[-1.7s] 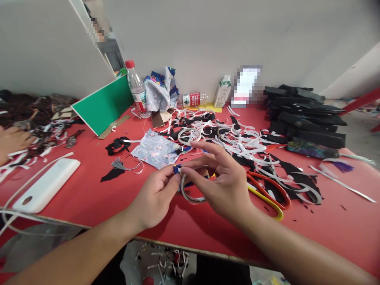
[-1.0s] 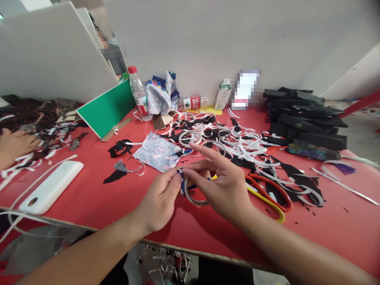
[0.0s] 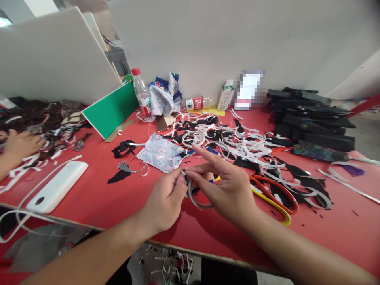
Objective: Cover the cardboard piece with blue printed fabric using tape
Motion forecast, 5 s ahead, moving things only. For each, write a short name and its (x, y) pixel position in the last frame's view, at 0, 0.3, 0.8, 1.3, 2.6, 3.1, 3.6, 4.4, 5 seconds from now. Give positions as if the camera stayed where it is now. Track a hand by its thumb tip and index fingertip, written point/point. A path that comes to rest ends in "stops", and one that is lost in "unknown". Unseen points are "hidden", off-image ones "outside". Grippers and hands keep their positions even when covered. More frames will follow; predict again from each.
cardboard piece covered in blue printed fabric: (188, 184) (188, 185) (184, 174) (182, 174) (171, 167) (173, 171) (173, 171) (177, 203) (180, 199)
thin roll of white double-sided tape: (202, 192) (201, 193) (202, 184) (210, 176) (212, 163) (215, 167) (214, 165) hidden hidden
left hand: (188, 172)/(201, 172) (187, 170)/(202, 176) (171, 164)/(175, 178) (168, 167)/(177, 175) (149, 155)/(147, 175) (148, 158)/(150, 175) (146, 155)/(159, 160) (185, 186)/(183, 196) (185, 183)/(178, 199)
right hand: (191, 171)/(189, 145) (192, 171)/(189, 145) (192, 168)/(189, 160) (192, 163)/(202, 166) (204, 155)/(203, 156) (201, 155)/(210, 161) (202, 155)/(198, 150) (191, 181)/(192, 182) (189, 181)/(189, 182)

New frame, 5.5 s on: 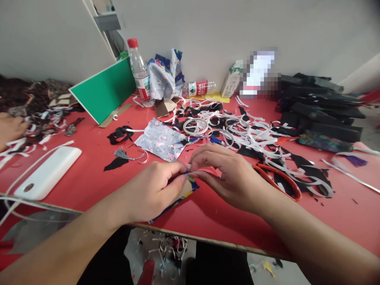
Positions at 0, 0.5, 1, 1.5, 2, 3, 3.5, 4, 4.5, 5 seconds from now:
cardboard piece covered in blue printed fabric: (179, 192) (172, 206) (168, 193) (174, 187) (178, 142) (192, 175) (193, 176) (191, 173) (184, 162) (185, 165)
thin roll of white double-sided tape: hidden (200, 155) (207, 153) (208, 147) (225, 144) (210, 182) (210, 184) (209, 180) (217, 169) (216, 173)
left hand: (188, 174)/(186, 190) (193, 170)/(190, 184) (185, 158)/(182, 163) (180, 145)/(177, 153) (166, 142)/(159, 145) (193, 164)/(206, 167) (194, 165)/(206, 169) (182, 159)/(181, 178) (164, 150)/(164, 175) (165, 155)/(165, 177)
right hand: (191, 172)/(191, 173) (194, 166)/(193, 170) (207, 150)/(205, 139) (199, 148)/(196, 135) (220, 134)/(215, 131) (193, 163)/(189, 169) (193, 163)/(189, 169) (194, 160)/(188, 159) (200, 150)/(198, 154) (199, 147)/(200, 155)

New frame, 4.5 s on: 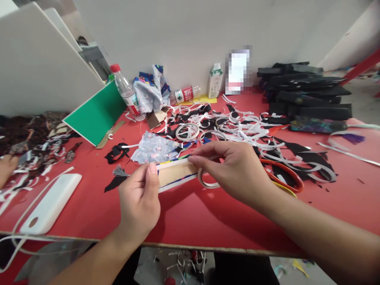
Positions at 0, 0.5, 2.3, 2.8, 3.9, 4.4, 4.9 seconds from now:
cardboard piece covered in blue printed fabric: (177, 173) (177, 176) (169, 172) (177, 202) (174, 212) (160, 196) (151, 169)
thin roll of white double-sided tape: (210, 175) (210, 178) (210, 158) hidden (193, 165) (195, 176) (199, 170)
right hand: (190, 158)/(190, 162) (190, 156)/(192, 163) (194, 152)/(194, 155) (186, 177)/(181, 179) (185, 176)/(187, 181) (190, 173)/(184, 180) (187, 171)/(182, 153)

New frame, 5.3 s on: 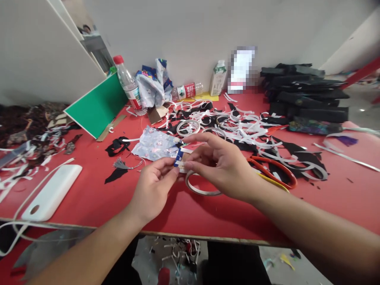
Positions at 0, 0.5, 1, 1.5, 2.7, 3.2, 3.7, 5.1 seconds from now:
cardboard piece covered in blue printed fabric: (185, 162) (187, 163) (186, 164) (183, 165) (173, 156) (170, 158) (173, 201) (161, 201)
thin roll of white double-sided tape: (202, 181) (204, 184) (204, 187) (204, 189) (216, 158) (212, 161) (206, 174) (206, 161)
left hand: (182, 165)/(182, 161) (188, 172)/(181, 172) (188, 170)/(192, 162) (186, 166)/(189, 166) (154, 157)/(153, 149) (165, 160)/(160, 150) (180, 199)/(184, 195) (177, 170)/(175, 175)
right hand: (187, 164)/(183, 144) (187, 165)/(182, 144) (187, 166)/(182, 144) (186, 168)/(180, 145) (193, 147)/(204, 154) (190, 150)/(202, 157) (186, 183)/(193, 183) (218, 138)/(211, 119)

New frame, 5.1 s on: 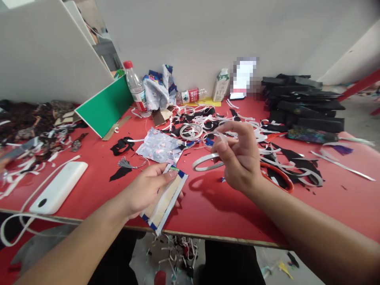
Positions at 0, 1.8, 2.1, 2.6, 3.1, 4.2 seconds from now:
cardboard piece covered in blue printed fabric: (165, 199) hidden (178, 166) (180, 186) (180, 185) (181, 195)
thin roll of white double-sided tape: (209, 162) (197, 149) stops

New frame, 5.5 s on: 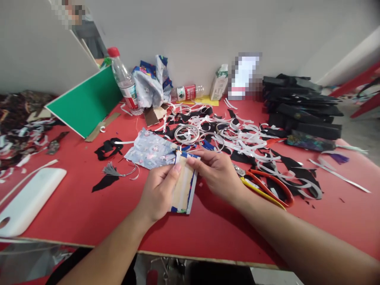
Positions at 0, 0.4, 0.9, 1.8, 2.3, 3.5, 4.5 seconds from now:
cardboard piece covered in blue printed fabric: (185, 184) (192, 193) (194, 199) (192, 200) (190, 197) (181, 171) (182, 172)
left hand: (181, 161)/(181, 182) (171, 160)/(166, 184) (176, 166)/(172, 192) (179, 167)/(178, 192) (179, 167)/(186, 187) (181, 170)/(184, 178) (180, 172)/(185, 178)
right hand: (183, 159)/(183, 161) (185, 169)/(182, 166) (187, 176)/(180, 174) (186, 175)/(183, 175) (186, 176)/(183, 176) (188, 174)/(180, 173) (188, 175)/(181, 177)

